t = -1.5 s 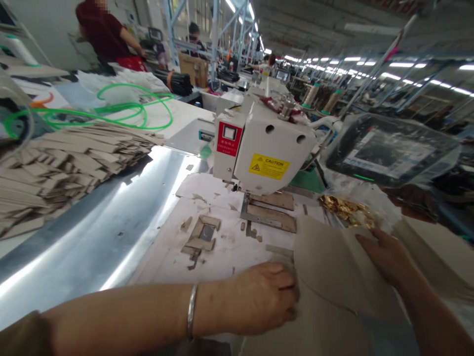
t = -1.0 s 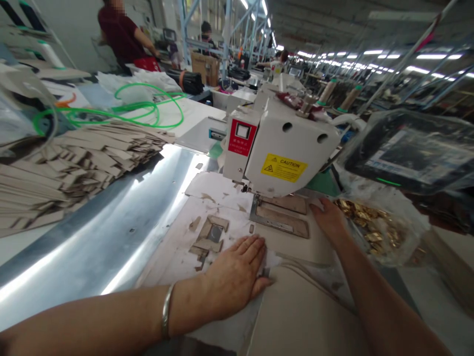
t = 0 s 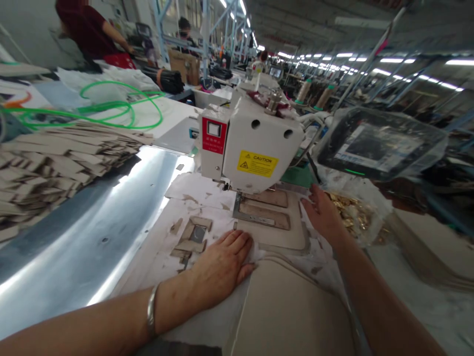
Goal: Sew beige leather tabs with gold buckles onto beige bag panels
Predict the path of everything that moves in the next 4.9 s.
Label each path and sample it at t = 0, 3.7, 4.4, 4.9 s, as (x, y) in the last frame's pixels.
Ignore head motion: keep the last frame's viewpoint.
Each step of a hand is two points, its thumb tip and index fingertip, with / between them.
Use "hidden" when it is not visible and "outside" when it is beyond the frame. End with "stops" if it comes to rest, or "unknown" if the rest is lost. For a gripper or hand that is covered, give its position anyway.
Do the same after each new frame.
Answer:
beige leather tab with gold buckle: hidden (286, 226) (277, 212) (279, 214)
left hand: (255, 268)/(254, 243) (280, 229)/(281, 225) (277, 232)/(271, 207) (274, 229)/(272, 210)
right hand: (303, 204)/(305, 191) (282, 233)/(279, 229) unknown

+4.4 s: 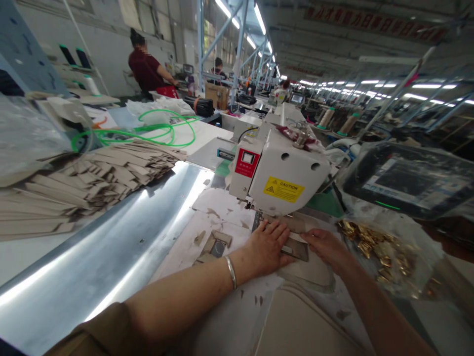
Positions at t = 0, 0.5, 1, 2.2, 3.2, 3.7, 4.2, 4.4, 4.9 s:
beige bag panel: (300, 247) (300, 247) (300, 247) (300, 247) (289, 251) (253, 237) (255, 234) (271, 240) (303, 246)
beige leather tab with gold buckle: (297, 237) (299, 239) (301, 235) (303, 240) (284, 233) (260, 223) (263, 221) (273, 224) (294, 232)
left hand: (296, 259)/(291, 231) (294, 255)/(291, 233) (292, 254)/(292, 233) (297, 256)/(297, 241) (260, 243)/(261, 235) (236, 234)/(237, 226) (241, 231)/(240, 223) (250, 236)/(250, 225) (266, 247)/(273, 237)

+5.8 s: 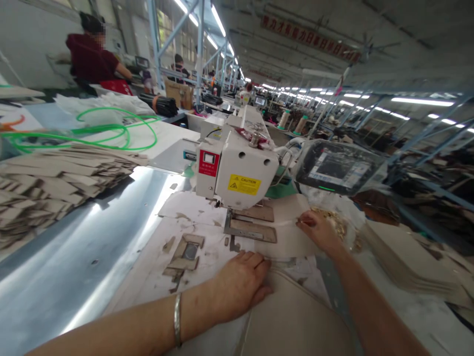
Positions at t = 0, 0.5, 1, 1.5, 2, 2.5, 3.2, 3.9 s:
beige bag panel: (281, 227) (321, 251) hidden hidden hidden hidden hidden hidden
beige bag panel: (295, 321) (295, 321) (303, 352) (270, 337) (305, 312) (267, 239) (263, 237) (258, 234)
beige leather tab with gold buckle: (283, 223) (321, 249) hidden hidden hidden hidden hidden hidden
left hand: (270, 292)/(269, 270) (272, 286)/(272, 277) (280, 296)/(283, 304) (252, 272)/(261, 270) (248, 261)/(254, 256) (262, 295)/(252, 257) (264, 299)/(248, 260) (257, 281)/(249, 265)
right hand: (298, 223)/(300, 224) (343, 258)/(346, 258) outside/(452, 342) (314, 323)/(309, 314) (310, 268)/(305, 274) (278, 216)/(277, 216) unknown

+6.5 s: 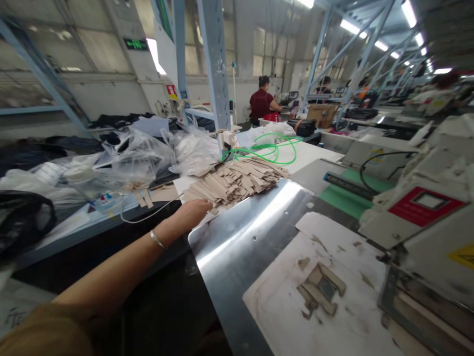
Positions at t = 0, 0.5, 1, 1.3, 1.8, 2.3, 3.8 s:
beige leather tab: (213, 209) (225, 206) (241, 203) (455, 354) outside outside outside
left hand: (205, 213)/(210, 214) (216, 210)/(219, 215) (237, 209)/(241, 209) (394, 327)/(418, 333) outside outside outside/(471, 338)

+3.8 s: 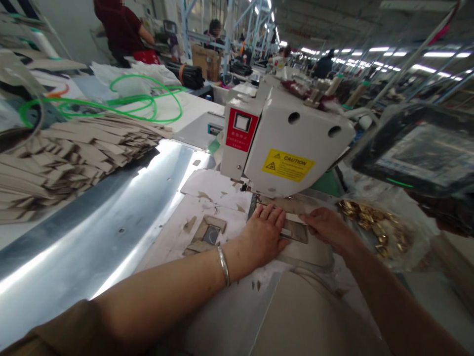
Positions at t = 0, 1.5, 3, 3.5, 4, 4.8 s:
beige bag panel: (298, 235) (298, 235) (298, 237) (291, 233) (267, 224) (270, 222)
beige leather tab: (293, 218) (297, 219) (292, 220) (285, 217) (261, 208) (266, 205)
gold buckle: (304, 221) (310, 224) (308, 226) (303, 222) (278, 214) (284, 211)
left hand: (289, 240)/(285, 214) (289, 239)/(285, 215) (279, 238)/(274, 216) (271, 236)/(267, 220) (246, 225)/(241, 214) (248, 222)/(247, 210)
right hand: (299, 215)/(308, 221) (302, 218)/(311, 221) (306, 222)/(311, 226) (302, 220)/(305, 225) (278, 213)/(281, 217) (282, 209)/(284, 212)

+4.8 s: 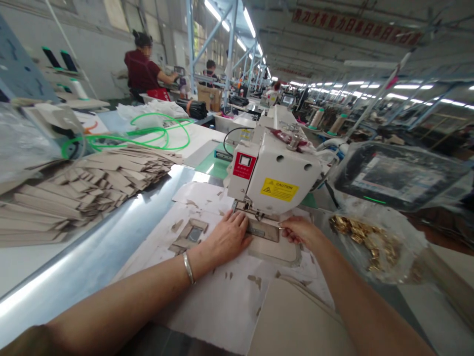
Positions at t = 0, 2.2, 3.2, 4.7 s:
beige bag panel: (295, 322) outside (339, 282) (298, 249)
left hand: (251, 237)/(249, 226) (305, 308)/(314, 310) (308, 334)/(308, 294) (289, 303)/(278, 273)
right hand: (281, 225)/(283, 227) outside (345, 245)/(346, 244) (329, 295)/(319, 275)

